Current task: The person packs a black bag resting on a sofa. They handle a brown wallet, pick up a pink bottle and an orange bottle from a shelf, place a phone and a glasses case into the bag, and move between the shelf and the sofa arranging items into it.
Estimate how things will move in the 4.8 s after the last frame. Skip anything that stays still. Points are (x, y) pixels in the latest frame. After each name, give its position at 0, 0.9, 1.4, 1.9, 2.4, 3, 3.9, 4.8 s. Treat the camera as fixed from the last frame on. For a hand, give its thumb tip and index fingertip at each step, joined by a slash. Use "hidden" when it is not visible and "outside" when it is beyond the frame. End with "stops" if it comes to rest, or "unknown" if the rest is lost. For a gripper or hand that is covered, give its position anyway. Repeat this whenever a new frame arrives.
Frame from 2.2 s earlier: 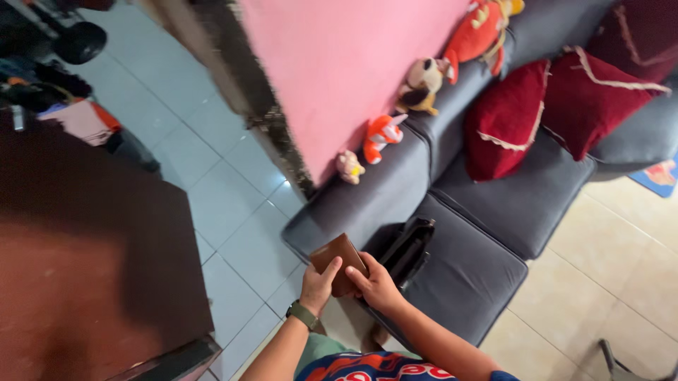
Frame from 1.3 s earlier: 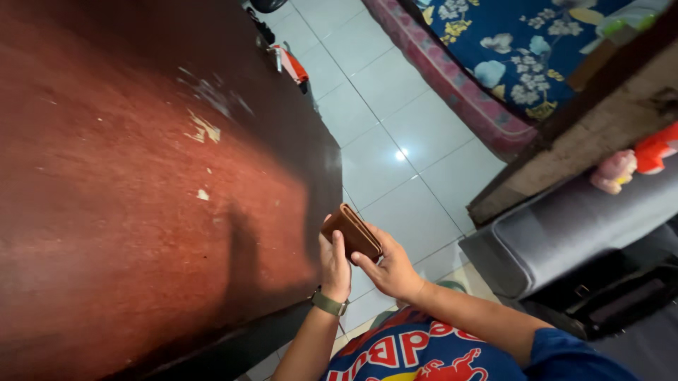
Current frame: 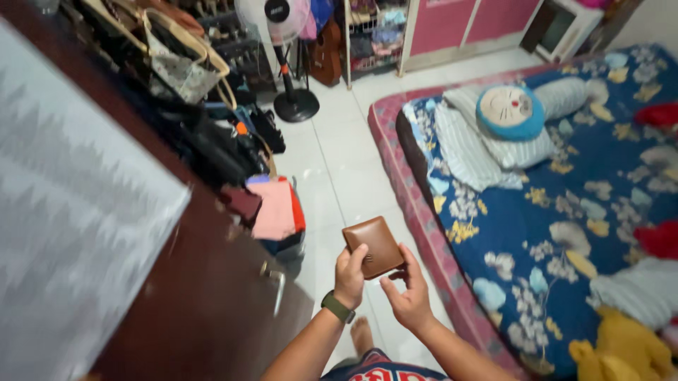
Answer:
brown leather wallet: (373, 247) (377, 68) (348, 34) outside outside outside outside outside
left hand: (362, 246)/(370, 239) (380, 75)/(378, 74) (351, 40)/(351, 40) outside outside outside outside outside
right hand: (383, 280)/(402, 245) (408, 92)/(410, 77) (364, 53)/(365, 40) outside outside outside outside outside

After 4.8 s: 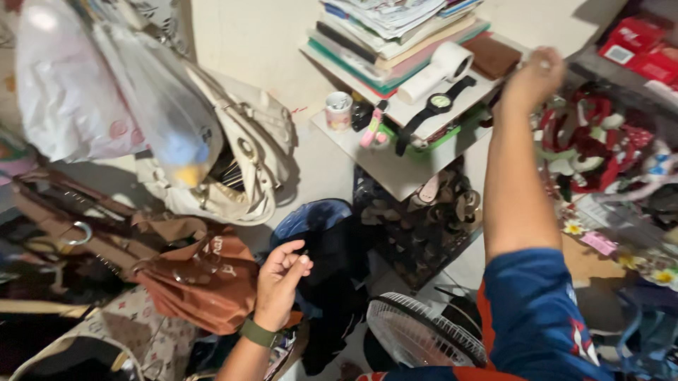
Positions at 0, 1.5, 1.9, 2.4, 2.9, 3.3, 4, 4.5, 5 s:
right hand: (537, 52)/(542, 50) outside outside unknown

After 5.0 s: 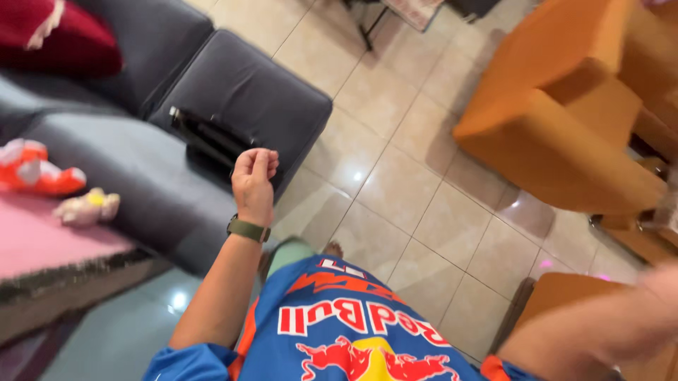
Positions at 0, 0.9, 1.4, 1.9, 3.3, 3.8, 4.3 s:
small pink bottle: hidden hidden hidden hidden hidden (214, 130) (178, 116)
knotted dark floral curtain: (432, 240) (471, 123) hidden hidden hidden hidden hidden
left hand: (262, 151)/(268, 152) (162, 114)/(169, 116) (186, 129)/(192, 130) (206, 150)/(210, 151) (239, 148)/(228, 145) (239, 146)/(231, 140) (208, 141)/(201, 140)

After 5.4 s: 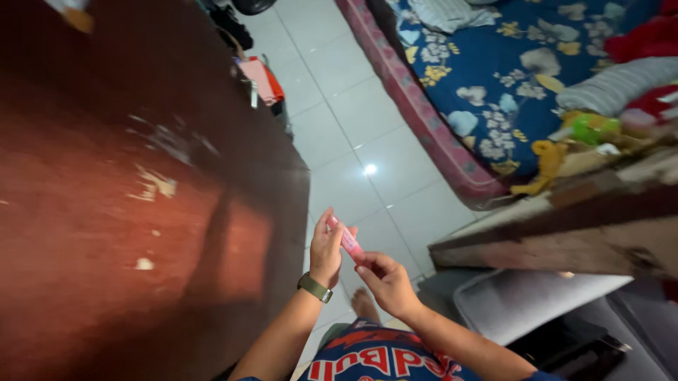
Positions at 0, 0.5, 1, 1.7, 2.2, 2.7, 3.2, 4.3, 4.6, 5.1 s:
small pink bottle: (347, 240) (278, 160) (298, 9) outside outside outside outside outside outside outside
left hand: (340, 225)/(334, 211) (290, 177)/(298, 172) (304, 34)/(312, 36) outside outside outside outside outside outside outside
right hand: (362, 271)/(358, 259) (300, 194)/(298, 182) (316, 60)/(316, 47) outside outside outside outside outside outside outside

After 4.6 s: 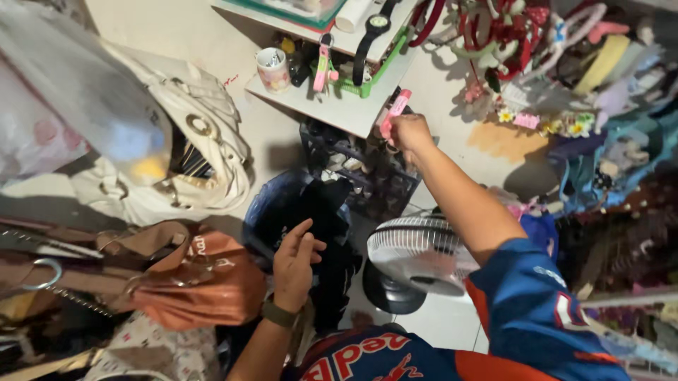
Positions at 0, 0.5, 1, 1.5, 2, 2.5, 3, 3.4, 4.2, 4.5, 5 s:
small pink bottle: (395, 113) (391, 74) (400, 57) (399, 57) (402, 70) hidden hidden hidden hidden hidden hidden
left hand: (308, 237)/(310, 222) (340, 192)/(338, 181) (345, 194)/(344, 185) (338, 205)/(335, 195) (293, 256)/(290, 242) outside outside outside unknown
right hand: (391, 118)/(388, 122) (390, 80)/(391, 81) (384, 76)/(387, 80) (390, 75)/(392, 69) (331, 182)/(336, 185) outside outside outside unknown

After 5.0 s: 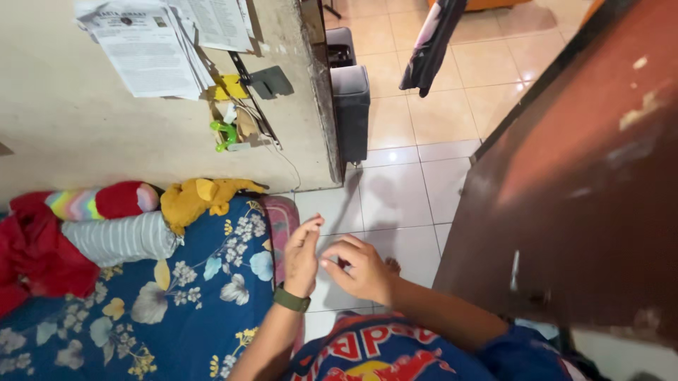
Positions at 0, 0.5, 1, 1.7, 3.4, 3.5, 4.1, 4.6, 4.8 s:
knotted dark floral curtain: (432, 47) (432, 47) (432, 47) (432, 47) outside outside hidden hidden hidden
left hand: (316, 230)/(323, 224) (343, 145)/(342, 136) (371, 53)/(370, 48) (367, 0)/outside outside/(293, 1) (297, 3)/(295, 9) (307, 11)/(305, 19) (308, 20)/(306, 27) (306, 26)/(305, 33)
right hand: (325, 264)/(327, 258) (353, 140)/(355, 132) (379, 49)/(383, 42) outside outside outside (308, 23)/(308, 29) (303, 44)/(309, 55) (305, 52)/(309, 60)

